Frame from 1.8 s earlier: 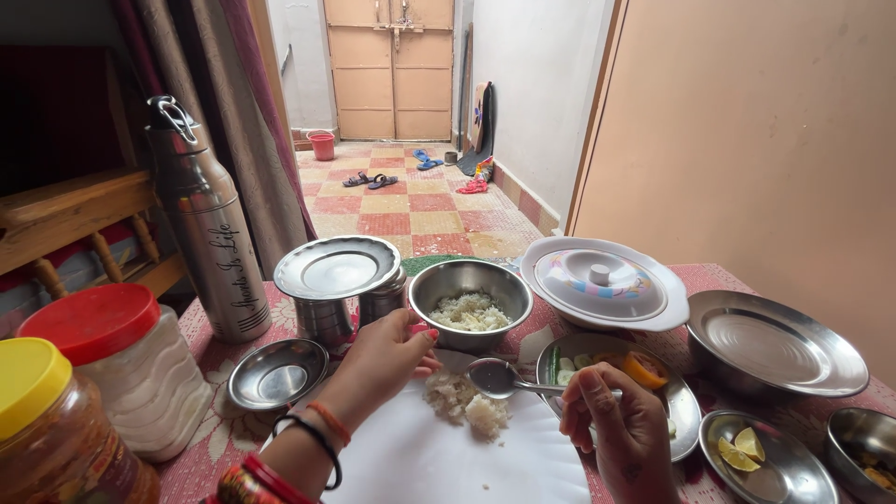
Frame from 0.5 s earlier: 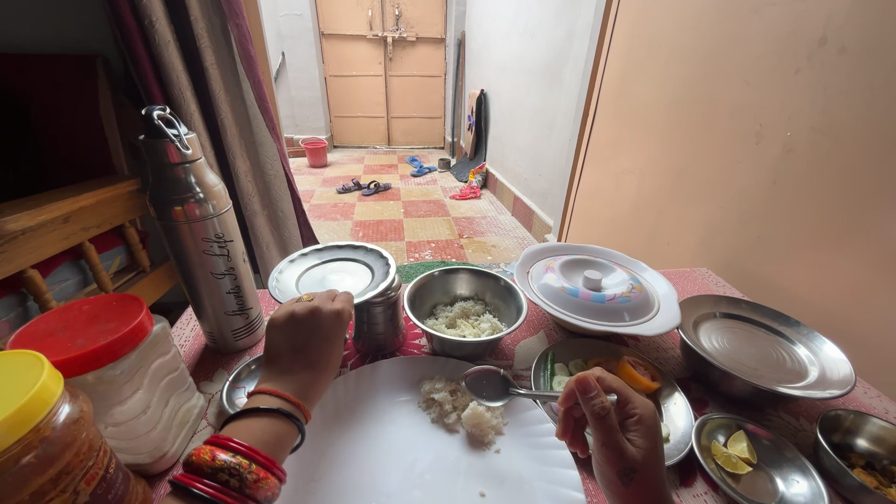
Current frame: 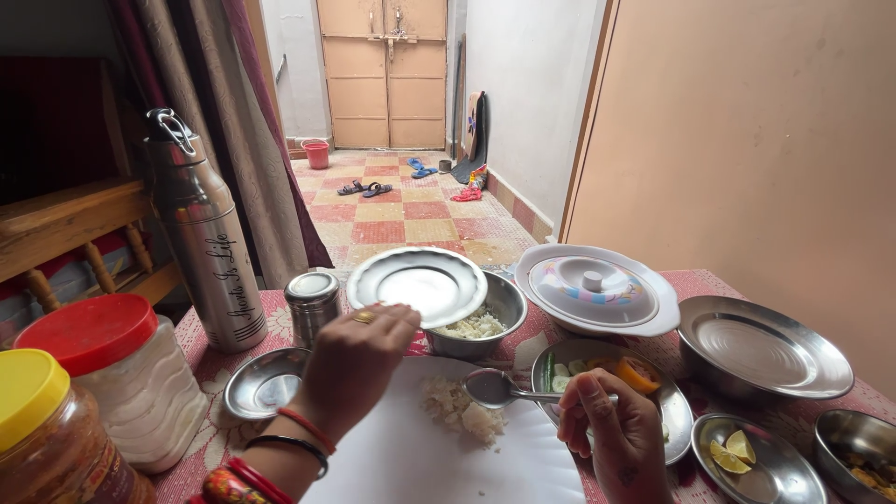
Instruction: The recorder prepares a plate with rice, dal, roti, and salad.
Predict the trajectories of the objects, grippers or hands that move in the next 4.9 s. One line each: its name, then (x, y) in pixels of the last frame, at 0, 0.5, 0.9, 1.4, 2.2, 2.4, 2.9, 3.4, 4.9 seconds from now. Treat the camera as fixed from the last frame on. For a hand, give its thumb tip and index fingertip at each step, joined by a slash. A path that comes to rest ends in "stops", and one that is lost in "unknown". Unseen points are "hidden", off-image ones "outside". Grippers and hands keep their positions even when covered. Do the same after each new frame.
small steel plate with patterned rim: (417, 286) (462, 307) stops
steel spoon: (512, 392) (513, 395) (514, 394) (514, 392) (535, 392) (543, 394) (543, 406) (568, 410) (812, 389)
left hand: (402, 332)/(412, 317) (442, 347)/(451, 337) (443, 346)/(460, 324) (460, 346)/(458, 329) (455, 335)/(447, 331) (456, 342)/(444, 342) (480, 355)/(464, 359) (502, 363)/(494, 374) (712, 362)/(714, 378)
right hand: (590, 379)/(567, 407) (593, 380)/(568, 409) (595, 379)/(570, 409) (595, 380)/(569, 405) (593, 382)/(581, 386) (603, 379)/(593, 383) (602, 392)/(592, 396) (651, 394)/(631, 406) outside

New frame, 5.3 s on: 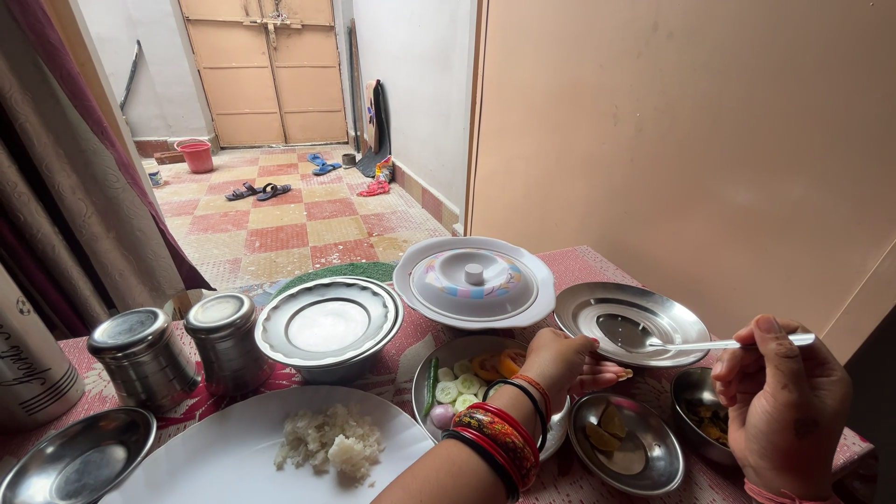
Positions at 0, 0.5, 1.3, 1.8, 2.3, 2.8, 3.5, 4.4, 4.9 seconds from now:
large plain steel plate: (631, 323) (654, 323) (384, 300) (328, 317) stops
steel bowl of dal: (575, 339) (575, 339) (575, 339) (575, 339) (575, 339) (575, 339) (575, 339) (616, 317) (642, 313)
steel spoon: (665, 346) (666, 340) (575, 361) (550, 370) (554, 373) (555, 373) (609, 389) (635, 393) (651, 385)
left hand: (592, 340)/(600, 351) (606, 339)/(615, 351) (337, 325)/(354, 342) (296, 341)/(309, 352) (291, 342)/(304, 363) (358, 361)/(373, 389) (558, 324)/(564, 336) (582, 333)/(566, 341) (599, 325)/(598, 335)
right hand: (771, 325)/(745, 343) (784, 321)/(757, 348) (673, 337)/(654, 348) (639, 342)/(622, 357) (635, 348)/(617, 358) (638, 349)/(621, 359) (699, 353)/(682, 380) (737, 363)/(714, 385) (779, 357)/(751, 381)

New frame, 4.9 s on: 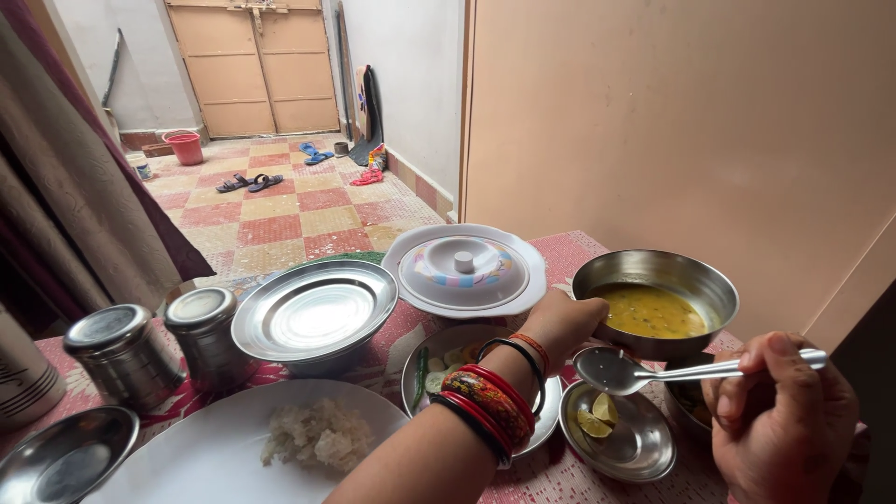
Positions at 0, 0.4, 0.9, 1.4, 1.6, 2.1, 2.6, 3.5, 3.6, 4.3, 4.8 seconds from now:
steel bowl of dal: (654, 302) (612, 311) (343, 421) outside outside outside outside outside outside outside outside
steel spoon: (654, 374) (643, 379) (508, 416) (325, 426) (319, 422) (314, 446) (303, 477) (320, 446) (315, 474) (331, 454) (421, 400)
left hand: (599, 313)/(598, 323) (540, 308)/(551, 328) (303, 389)/(332, 403) (145, 488)/(186, 484) (133, 488)/(180, 483) (155, 476)/(203, 470) (158, 481)/(202, 477) (163, 481)/(209, 476) (164, 479)/(211, 478) (157, 486)/(212, 480) (139, 486)/(197, 476)
right hand: (786, 343)/(756, 368) (796, 335)/(760, 361) (633, 342)/(608, 374) (418, 384)/(390, 388) (374, 397)/(358, 402) (370, 407)/(355, 417) (374, 420)/(356, 436) (375, 406)/(363, 421) (359, 420)/(349, 446) (404, 366)/(386, 400) (495, 331)/(477, 357)

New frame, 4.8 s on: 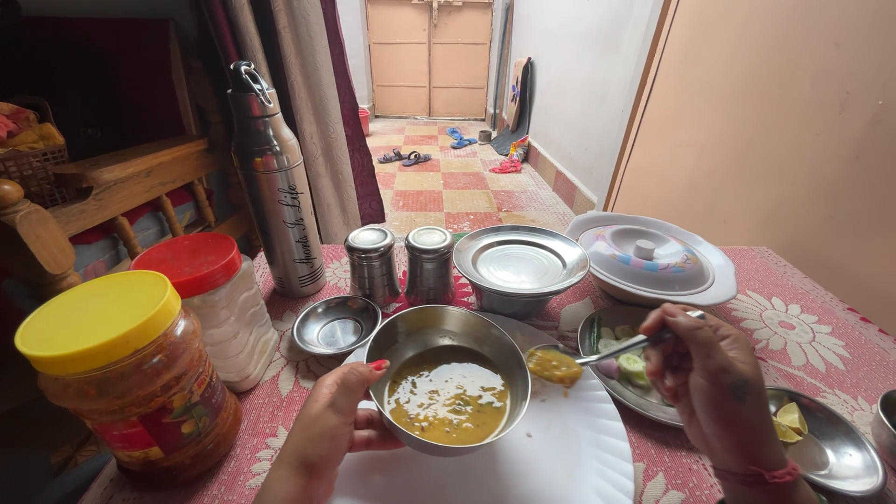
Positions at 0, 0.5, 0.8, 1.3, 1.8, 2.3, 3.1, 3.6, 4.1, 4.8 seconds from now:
steel bowl of dal: (448, 378) (452, 378) (458, 381) (478, 390) (486, 395) (481, 395) (461, 384) (471, 392) (481, 395) (470, 389)
steel spoon: (588, 358) (592, 386) (597, 374) (539, 382) (531, 405) (561, 382) (599, 383) (581, 358) (520, 409) (599, 369)
left hand: (372, 360)/(396, 371) (375, 364)/(402, 372) (384, 361)/(406, 373) (402, 370)/(423, 383) (407, 372)/(430, 387) (406, 371)/(425, 389) (384, 364)/(406, 378) (396, 374)/(417, 389) (405, 377)/(424, 384) (395, 370)/(415, 383)
right hand: (678, 311)/(652, 332) (655, 364)/(633, 376) (673, 361)/(648, 372) (601, 352)/(578, 372) (598, 348)/(576, 375) (650, 325)/(624, 351) (653, 368)/(635, 380) (675, 337)/(643, 351) (578, 359)/(559, 384) (702, 321)/(671, 341)

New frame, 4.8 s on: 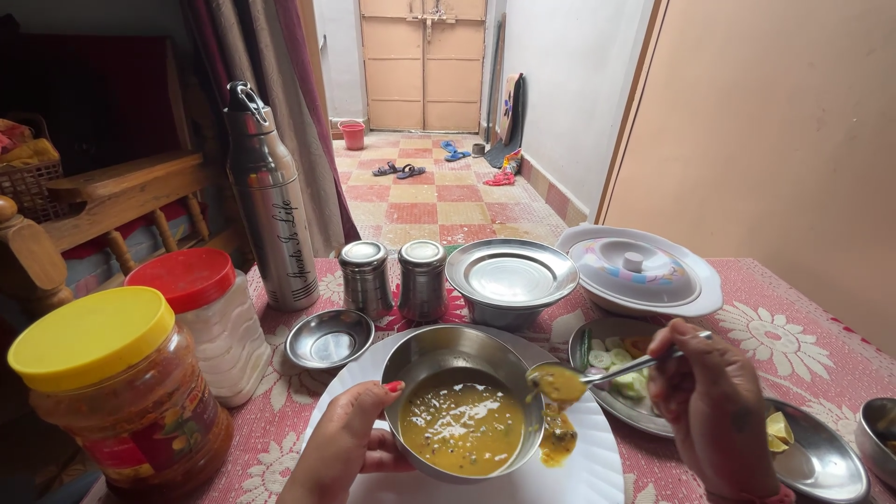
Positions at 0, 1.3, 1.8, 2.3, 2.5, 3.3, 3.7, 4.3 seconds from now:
steel bowl of dal: (463, 402) (463, 404) (469, 407) (469, 409) (450, 401) (442, 401) (535, 391) (760, 344)
steel spoon: (591, 379) (590, 374) (530, 422) (557, 392) (593, 375) (600, 380) (629, 347) (790, 332)
left hand: (388, 383)/(408, 396) (387, 383)/(404, 395) (397, 382)/(414, 399) (395, 385)/(413, 401) (371, 382)/(391, 390) (357, 381)/(382, 389) (440, 357)/(468, 363) (679, 331)/(688, 344)
right hand: (690, 331)/(660, 351) (688, 343)/(658, 360) (582, 360)/(567, 393) (648, 333)/(623, 359) (688, 329)/(658, 352) (682, 354)/(654, 375) (764, 335)/(723, 342) outside/(864, 321)

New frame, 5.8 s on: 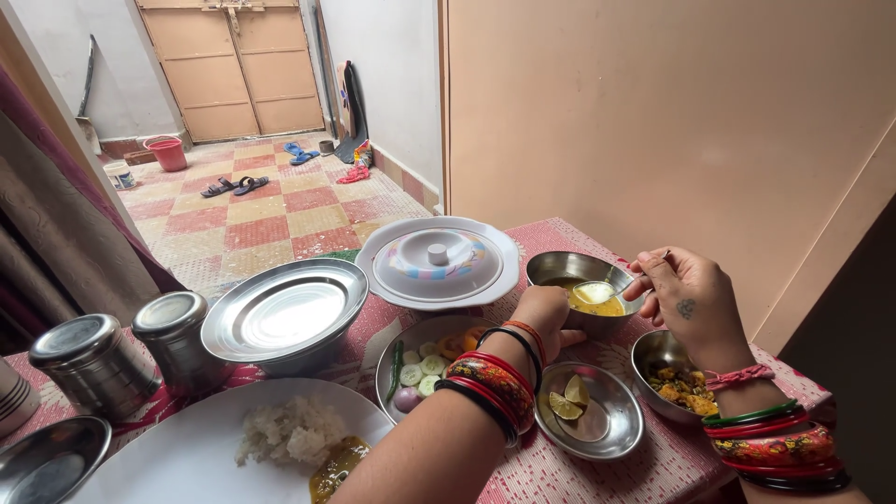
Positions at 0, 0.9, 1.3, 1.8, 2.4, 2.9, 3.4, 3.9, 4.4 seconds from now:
large plain steel plate: (284, 309) (284, 309) (284, 309) (284, 309) (291, 319) (290, 297) (550, 274) (590, 288) (586, 289)
steel bowl of dal: (582, 291) (573, 322) stops
steel spoon: (616, 293) (619, 289) (622, 289) (501, 342) (392, 443) (393, 445) (403, 437) hidden hidden
left hand: (563, 294)/(567, 291) (548, 308)/(544, 317) (443, 317)/(467, 333) (239, 369)/(277, 386) (250, 350)/(265, 359) (239, 336)/(255, 345) (479, 286)/(487, 292) (547, 289)/(550, 299) (548, 301)/(552, 303)
right hand: (647, 253)/(632, 271) (675, 262)/(655, 274) (687, 267)/(669, 277) (593, 310)/(562, 319) (455, 393)/(440, 414) (448, 399)/(435, 419) (440, 427)/(428, 427) (436, 427)/(423, 422) (439, 429)/(427, 415)

